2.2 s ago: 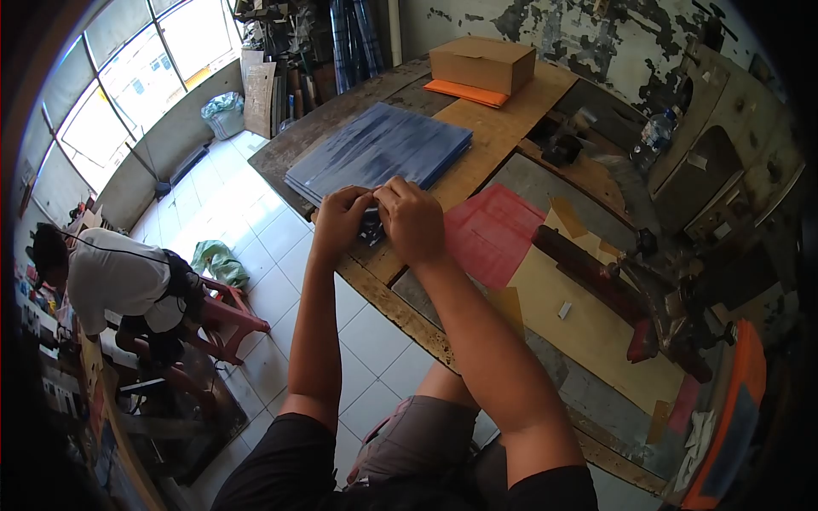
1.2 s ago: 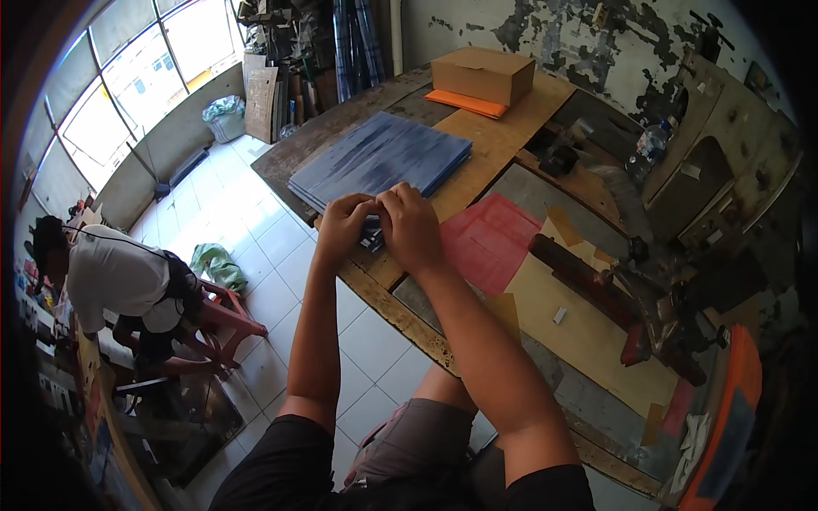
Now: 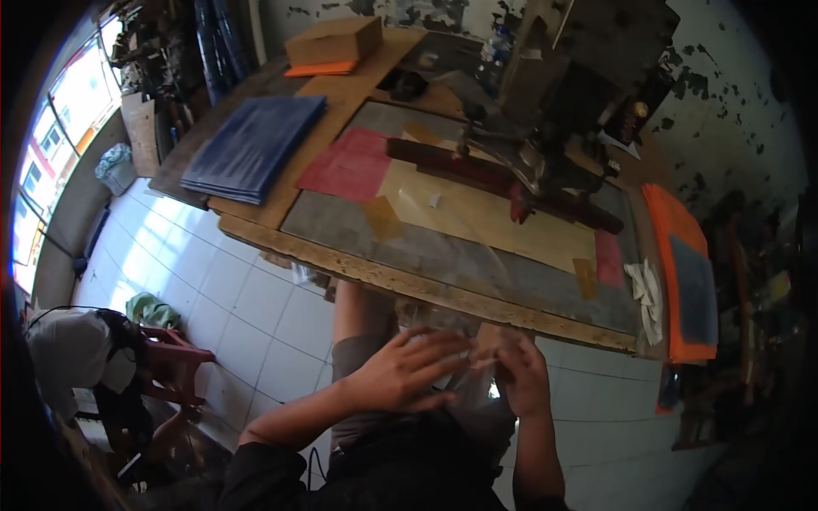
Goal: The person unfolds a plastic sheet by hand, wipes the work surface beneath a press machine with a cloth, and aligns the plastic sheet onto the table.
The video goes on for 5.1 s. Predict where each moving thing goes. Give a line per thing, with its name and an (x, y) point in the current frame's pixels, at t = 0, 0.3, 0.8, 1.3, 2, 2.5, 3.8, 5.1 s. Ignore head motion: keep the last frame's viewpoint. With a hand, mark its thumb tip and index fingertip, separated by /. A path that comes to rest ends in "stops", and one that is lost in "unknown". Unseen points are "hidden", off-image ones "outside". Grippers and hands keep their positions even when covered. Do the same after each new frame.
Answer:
clear plastic sheet: (454, 275) (509, 273) (505, 268) (521, 280) (531, 285) (521, 282) (520, 292) (549, 294)
white cloth: (647, 298) (647, 298) (647, 298) (639, 280) (510, 264) (481, 217) (551, 250) (552, 294)
left hand: (451, 390)/(472, 353) (473, 365)/(484, 322) (478, 363)/(490, 321) (495, 371)/(510, 332) (499, 370)/(519, 334) (495, 372)/(520, 333) (493, 378)/(518, 337) (513, 366)/(524, 321)
right hand: (502, 350)/(492, 327) (559, 375)/(526, 367) (549, 364)/(535, 368) (635, 292)/(647, 276) (542, 281)/(530, 259) (489, 250)/(471, 225) (537, 278)/(536, 260) (560, 320)/(557, 302)

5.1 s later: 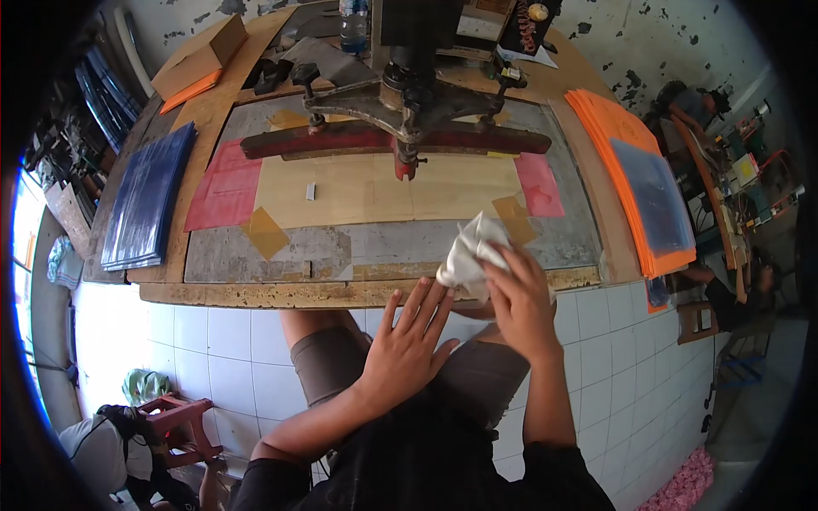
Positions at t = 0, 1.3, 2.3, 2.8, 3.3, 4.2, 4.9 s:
clear plastic sheet: (470, 253) (433, 252) (446, 259) (446, 261) (441, 262) (459, 264) (461, 263)
white cloth: (474, 252) (483, 236) (417, 281) (455, 223) (501, 250) (595, 287) (531, 287)
left hand: (453, 344)/(447, 293) (383, 285)/(367, 213) (378, 280)/(377, 237) (375, 275)/(376, 240) (371, 271)/(379, 238) (380, 272)/(385, 236) (379, 274)/(385, 238)
right hand: (492, 280)/(482, 260) (496, 270)/(487, 252) (432, 314)/(422, 296) (467, 249)/(462, 230) (488, 283)/(489, 268) (577, 306)/(580, 297) (538, 306)/(532, 302)

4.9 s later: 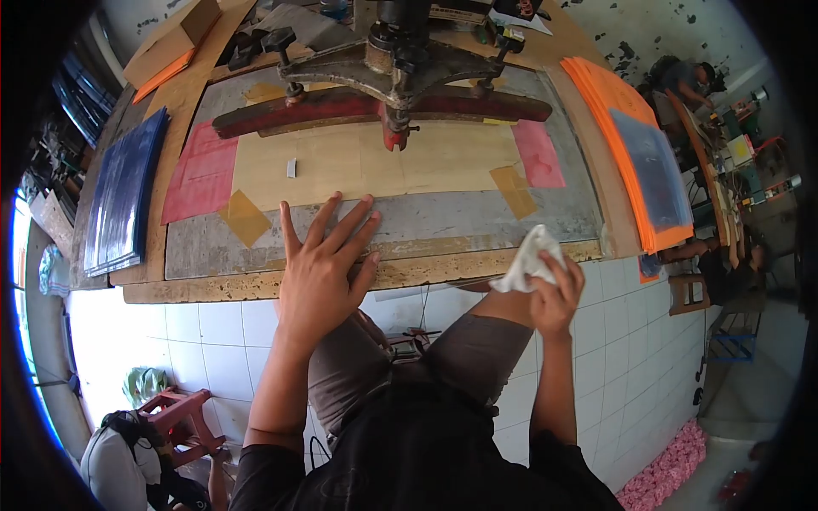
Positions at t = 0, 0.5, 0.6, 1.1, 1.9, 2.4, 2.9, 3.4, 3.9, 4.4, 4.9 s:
clear plastic sheet: (460, 240) (458, 243) (458, 244) (459, 250) (471, 239) (470, 243) (483, 219) (463, 236) (449, 227) (453, 226) (444, 228)
white cloth: (532, 262) (486, 275) (493, 271) (535, 321) (536, 312) (565, 300) (583, 301) (561, 261) (496, 212) (441, 225) (391, 212)
left hand: (370, 256)/(375, 215) (379, 283)/(387, 249) (377, 286)/(388, 253) (380, 307)/(397, 285) (408, 297)/(433, 273) (390, 311)/(397, 301) (409, 150)/(398, 151) (452, 192)/(446, 167) (407, 319)/(396, 276) (421, 299)/(411, 244) (419, 303)/(408, 250)
right hand: (539, 282)/(533, 278) (478, 298)/(483, 287) (483, 286)/(486, 278) (538, 329)/(545, 321) (535, 332)/(546, 317) (554, 311)/(570, 302) (584, 305)/(601, 291) (543, 276)/(565, 248) (486, 235)/(503, 218) (455, 243)/(449, 212) (421, 228)/(408, 185)

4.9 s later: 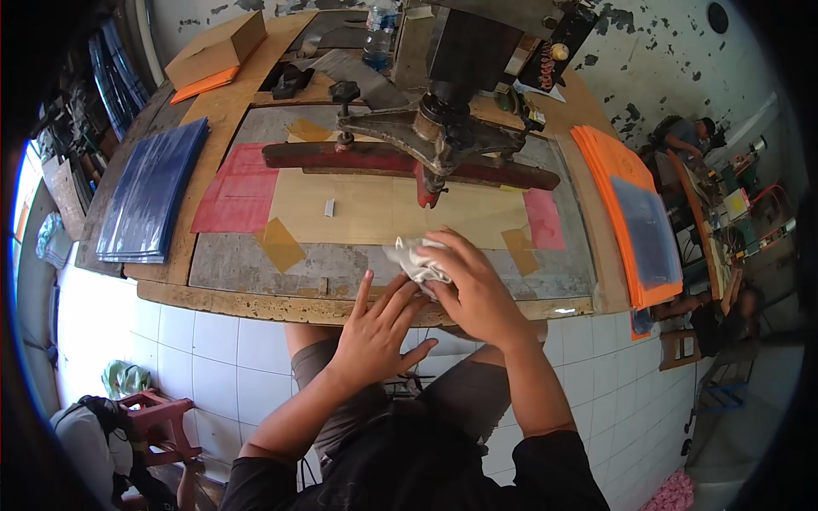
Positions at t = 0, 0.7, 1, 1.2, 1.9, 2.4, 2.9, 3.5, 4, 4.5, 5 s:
white cloth: (419, 261) (416, 231) (463, 237) (532, 218) (482, 275) (506, 271) (404, 258) (432, 272) (545, 298) (530, 257) (522, 251)
left hand: (432, 341)/(428, 295) (424, 336)/(422, 299) (426, 334)/(425, 295) (427, 333)/(426, 295) (427, 333)/(425, 296) (426, 333)/(427, 296) (407, 331)/(404, 299) (394, 276)/(402, 240) (396, 287)/(404, 253) (385, 256)/(386, 219) (392, 291)/(394, 264)
right hand: (442, 277)/(437, 239) (425, 251)/(407, 236) (480, 250)/(463, 233) (530, 235)/(521, 214) (491, 295)/(479, 273) (506, 296)/(502, 273) (413, 285)/(394, 266) (416, 316)/(405, 301) (538, 314)/(536, 300) (526, 268)/(529, 255) (508, 233)/(531, 222)

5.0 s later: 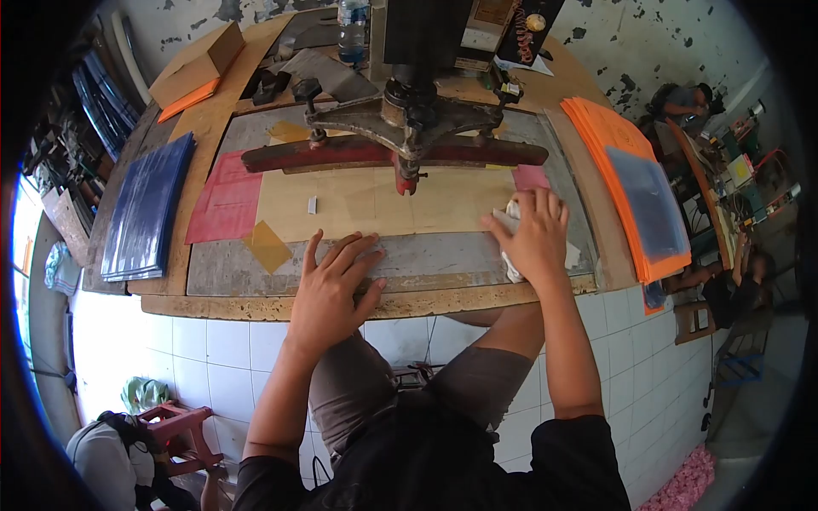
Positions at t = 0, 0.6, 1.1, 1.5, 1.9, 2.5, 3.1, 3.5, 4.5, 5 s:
white cloth: (514, 231) (449, 260) (532, 290) (542, 264) (448, 306) (460, 298) (428, 306) (526, 301) (557, 241) (528, 205)
left hand: (378, 283)/(377, 256) (367, 282)/(378, 254) (372, 279)/(383, 239) (384, 290)/(387, 263) (384, 286)/(384, 252) (389, 290)/(384, 252) (390, 289)/(383, 249) (395, 292)/(383, 250) (392, 300)/(383, 257) (395, 301)/(382, 260)
right hand: (497, 214)/(520, 200) (449, 285)/(453, 248) (526, 305)/(531, 283) (532, 281)/(541, 261) (441, 331)/(427, 319) (469, 321)/(465, 294) (415, 336)/(404, 333) (522, 313)/(521, 306) (556, 258)/(558, 234) (522, 224)/(521, 200)

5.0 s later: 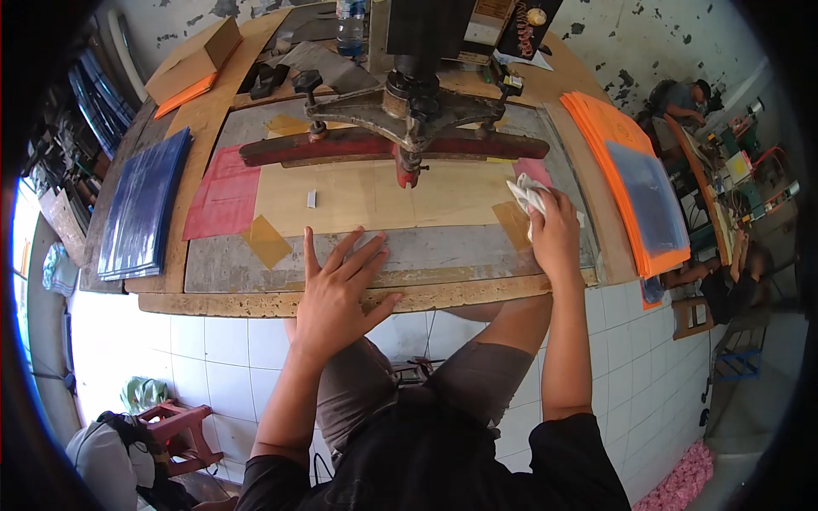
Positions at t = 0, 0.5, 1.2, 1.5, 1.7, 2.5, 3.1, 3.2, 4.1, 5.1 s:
white cloth: (529, 198) (508, 191) (497, 247) (479, 245) (414, 236) (519, 180) (467, 196) (402, 232) (536, 206) (609, 219)
left hand: (397, 296)/(384, 254) (396, 296)/(382, 254) (393, 303)/(385, 263) (394, 295)/(381, 258) (394, 298)/(381, 260) (394, 305)/(381, 270) (399, 311)/(385, 274) (400, 311)/(386, 274) (399, 311)/(385, 273) (395, 319)/(389, 276)
right hand: (523, 218)/(523, 193) (501, 213)/(503, 190) (505, 265)/(501, 236) (485, 269)/(482, 236) (436, 252)/(424, 223) (510, 198)/(513, 176) (472, 217)/(474, 192) (428, 244)/(420, 217) (536, 225)/(538, 201) (569, 254)/(586, 221)

